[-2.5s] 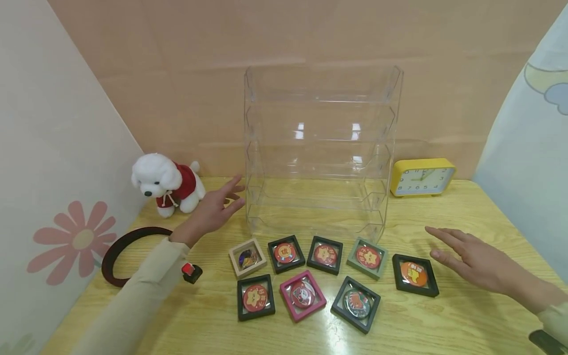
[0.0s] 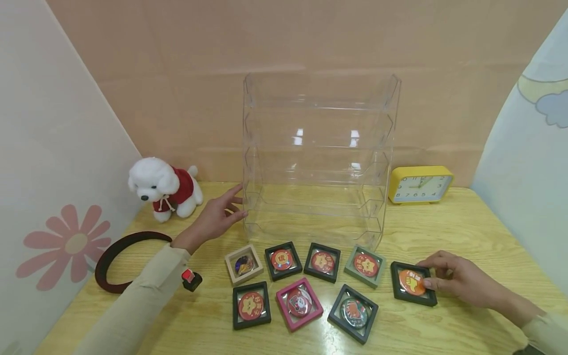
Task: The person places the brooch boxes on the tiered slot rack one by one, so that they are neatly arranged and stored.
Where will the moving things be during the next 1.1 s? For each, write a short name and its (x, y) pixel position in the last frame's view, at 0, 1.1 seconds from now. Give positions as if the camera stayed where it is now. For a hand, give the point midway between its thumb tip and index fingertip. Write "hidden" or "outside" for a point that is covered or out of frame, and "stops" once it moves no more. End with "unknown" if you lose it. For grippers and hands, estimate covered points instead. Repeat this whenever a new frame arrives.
right hand: (429, 279) (435, 265)

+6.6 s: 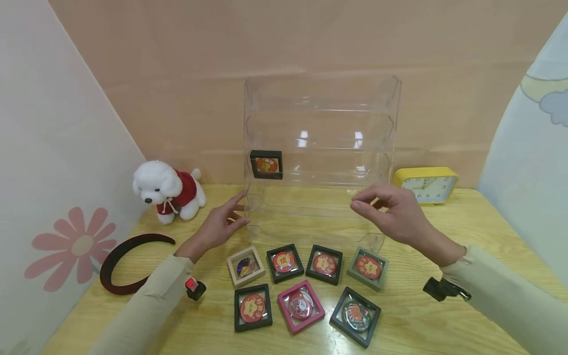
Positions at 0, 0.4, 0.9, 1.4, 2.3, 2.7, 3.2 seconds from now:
light green brooch box: (367, 268) (367, 268) (368, 268) (370, 269) (374, 270) (369, 251) (352, 206)

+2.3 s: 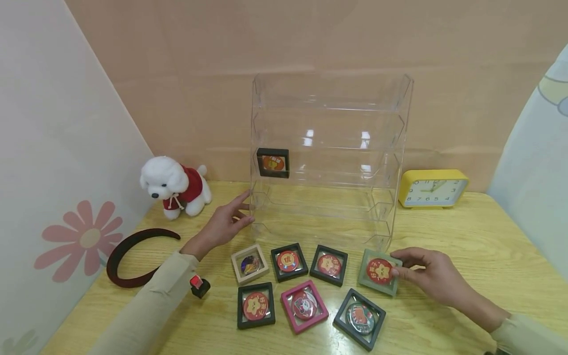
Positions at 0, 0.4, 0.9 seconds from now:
light green brooch box: (380, 272) (375, 253) (358, 207)
right hand: (399, 268) (396, 247) (384, 203)

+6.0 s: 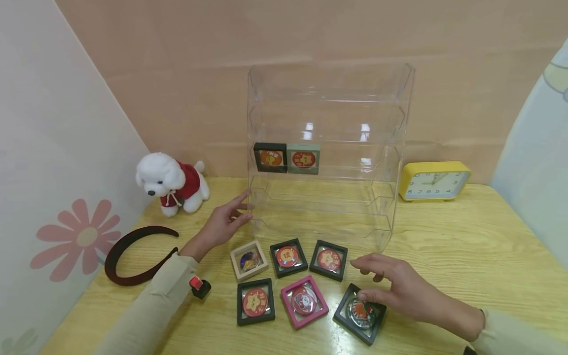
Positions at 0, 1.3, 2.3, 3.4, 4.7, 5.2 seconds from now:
dark brooch box with green and orange badge: (359, 314) (360, 313) (357, 314) (370, 287) (367, 150) (355, 138)
right hand: (360, 284) (378, 317) (374, 311) (387, 275) (392, 140) (378, 127)

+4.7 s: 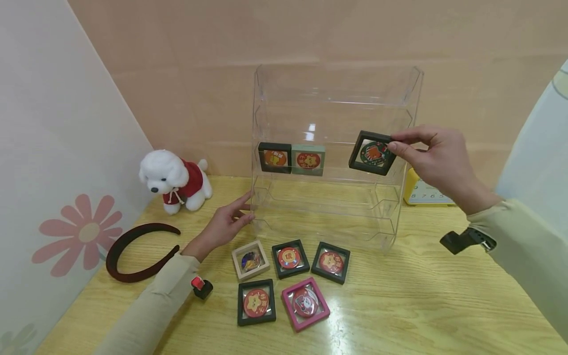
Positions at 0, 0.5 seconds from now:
dark brooch box with green and orange badge: (373, 153) (361, 140)
right hand: (398, 143) (385, 129)

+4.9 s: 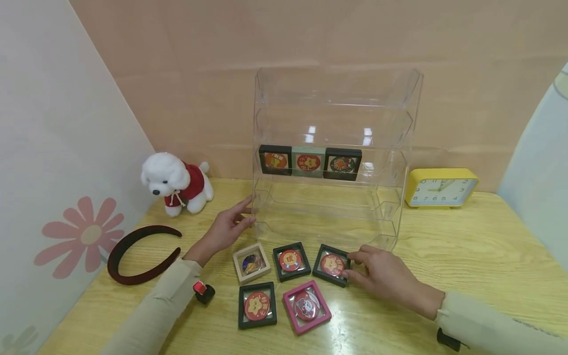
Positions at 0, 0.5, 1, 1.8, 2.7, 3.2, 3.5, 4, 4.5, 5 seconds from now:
black brooch box with red star badge: (332, 264) (332, 266) (336, 268) (337, 269) (364, 215) (388, 164) (391, 143) (388, 141) (383, 150) (380, 160)
right hand: (351, 269) (352, 267) (353, 271) (355, 267) (392, 208) (419, 155) (422, 132) (418, 130) (409, 138) (403, 147)

